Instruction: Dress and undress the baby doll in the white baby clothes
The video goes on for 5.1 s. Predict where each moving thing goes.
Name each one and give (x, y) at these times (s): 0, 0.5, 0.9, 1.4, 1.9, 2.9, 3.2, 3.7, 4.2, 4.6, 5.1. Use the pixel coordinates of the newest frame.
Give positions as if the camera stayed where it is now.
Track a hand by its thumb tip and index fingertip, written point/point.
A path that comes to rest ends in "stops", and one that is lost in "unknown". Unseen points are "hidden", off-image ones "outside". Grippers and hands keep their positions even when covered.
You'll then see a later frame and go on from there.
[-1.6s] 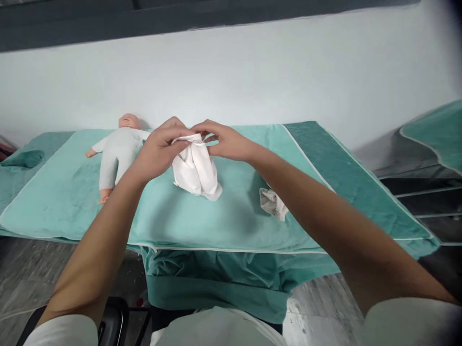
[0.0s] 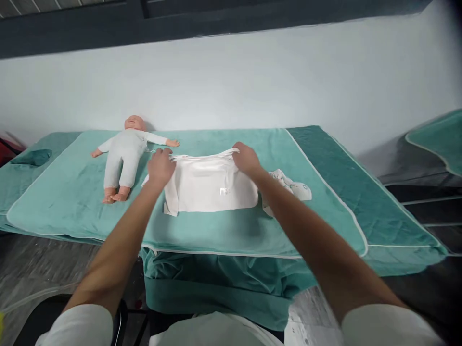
left hand: (172, 162)/(171, 155) (192, 174)/(189, 167) (200, 168)/(198, 164) (205, 160)/(199, 152) (200, 157)/(195, 149) (202, 166)/(196, 159) (201, 166)/(197, 159) (201, 165)/(198, 159) (201, 164)/(198, 159) (198, 166)/(199, 159) (171, 173)/(173, 166)
right hand: (236, 156)/(231, 153) (257, 166)/(259, 161) (228, 169)/(231, 167) (234, 153)/(232, 148) (211, 159)/(216, 148) (230, 198)/(231, 194) (235, 194)/(238, 194) (266, 159)/(268, 158) (254, 163)/(253, 158) (227, 163)/(225, 156) (196, 169)/(199, 160)

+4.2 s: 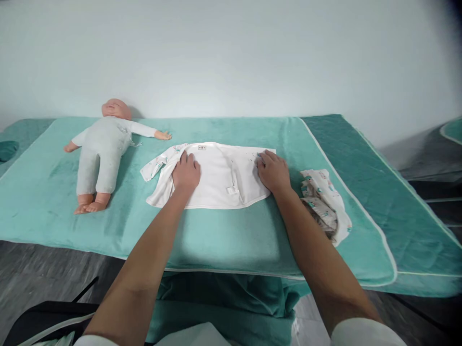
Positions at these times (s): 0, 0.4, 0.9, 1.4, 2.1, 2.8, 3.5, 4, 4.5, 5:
baby doll with white cloth body: (105, 144) (105, 144) (105, 144) (105, 144) (105, 144) (105, 144) (127, 143) (202, 169) (212, 175) (217, 175)
white printed baby shirt: (214, 175) (215, 176) (216, 179) (217, 177) (217, 174) (234, 182) (234, 182) (234, 182) (234, 182) (188, 186)
left hand: (196, 163)/(193, 155) (192, 165)/(194, 156) (157, 177)/(160, 167) (148, 181)/(148, 169) (162, 181)/(163, 173) (93, 166)/(94, 161) (102, 135)/(118, 142) (190, 167)/(192, 162) (189, 179)/(191, 175) (185, 179)/(184, 164)
right hand: (260, 162)/(259, 155) (228, 162)/(225, 153) (190, 168)/(194, 157) (189, 170)/(192, 158) (189, 170)/(190, 160) (137, 126)/(142, 122) (123, 102)/(138, 107) (198, 122)/(206, 119) (197, 139)/(200, 124) (173, 154)/(171, 150)

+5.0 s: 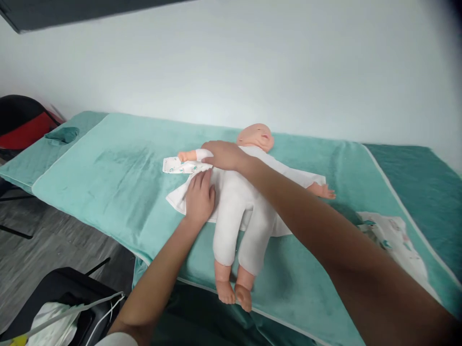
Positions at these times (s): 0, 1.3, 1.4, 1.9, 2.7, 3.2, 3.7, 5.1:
baby doll with white cloth body: (247, 190) (251, 189) (251, 189) (230, 178) (232, 179) (231, 182) (231, 183) (228, 180)
white printed baby shirt: (209, 192) (212, 192) (209, 189) (250, 200) (245, 197) (212, 177) (213, 181) (249, 197)
left hand: (211, 187)/(213, 172) (201, 167)/(201, 167) (202, 167)/(201, 166) (207, 154)/(208, 157) (228, 180)/(232, 175) (204, 214)/(207, 209) (206, 213)/(210, 207) (267, 172)/(276, 159)
right hand: (204, 159)/(203, 155) (274, 147)/(270, 145) (288, 159)/(287, 160) (256, 172)/(252, 160) (251, 173)/(249, 164) (230, 163)/(228, 150) (225, 140)/(217, 143) (335, 160)/(333, 158)

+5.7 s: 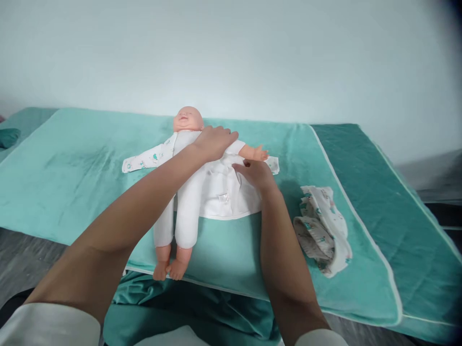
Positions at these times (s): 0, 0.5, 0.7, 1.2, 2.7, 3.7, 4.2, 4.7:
baby doll with white cloth body: (185, 168) (175, 162) (181, 169) (186, 174) (189, 175) (192, 160) (195, 161) (191, 161)
white printed baby shirt: (220, 185) (224, 177) (225, 181) (209, 170) (184, 168) (189, 155) stops
left hand: (217, 145)/(228, 143) (208, 152)/(213, 148) (218, 153)/(224, 143) (221, 141)/(225, 142) (159, 169)/(166, 164) (158, 153)/(161, 149) (143, 159)/(136, 153) (142, 163)/(130, 153)
right hand: (235, 166)/(245, 170) (267, 141)/(257, 150) (255, 144)/(232, 147) (221, 178)/(218, 147) (223, 182)/(227, 181) (229, 145)/(220, 144) (250, 138)/(241, 134) (266, 164)/(279, 152)

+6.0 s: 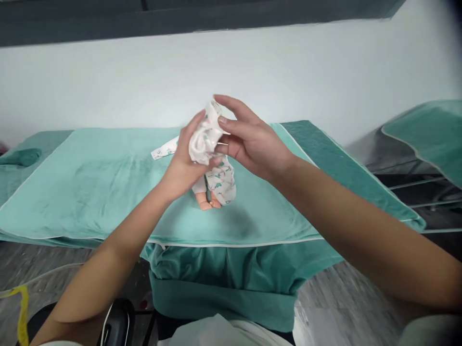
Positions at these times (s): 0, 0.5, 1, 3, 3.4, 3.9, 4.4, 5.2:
white printed baby pants: (213, 154) (187, 149) (195, 162) (205, 179) (202, 187) (209, 202) (212, 218) (210, 182)
left hand: (224, 157)/(211, 120) (173, 112)/(164, 94) (204, 138)/(181, 102) (207, 159)/(214, 161) (207, 158)/(210, 154) (218, 184)/(217, 181) unknown
right hand: (218, 120)/(213, 104) (186, 136)/(193, 104) (198, 132)/(206, 136) unknown

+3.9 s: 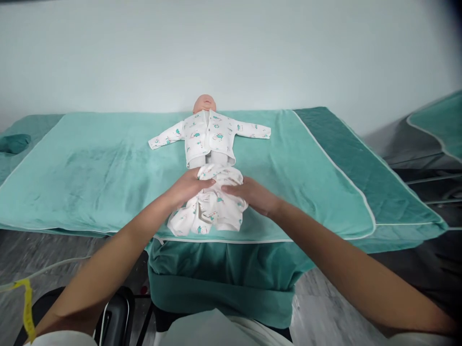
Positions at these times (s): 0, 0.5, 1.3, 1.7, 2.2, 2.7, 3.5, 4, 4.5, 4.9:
white printed baby pants: (209, 200) (212, 216) (211, 176) (211, 175) (206, 173) (204, 168) (201, 169) (207, 170) (204, 169) (208, 167)
right hand: (220, 187)/(216, 183) (225, 196)/(220, 194) (231, 158)/(228, 157) (227, 157)/(231, 155) (194, 156)/(199, 156) (201, 154)/(207, 152) (197, 167)/(196, 161) (201, 155)/(207, 155) (199, 162)/(198, 163) (200, 155)/(205, 156)

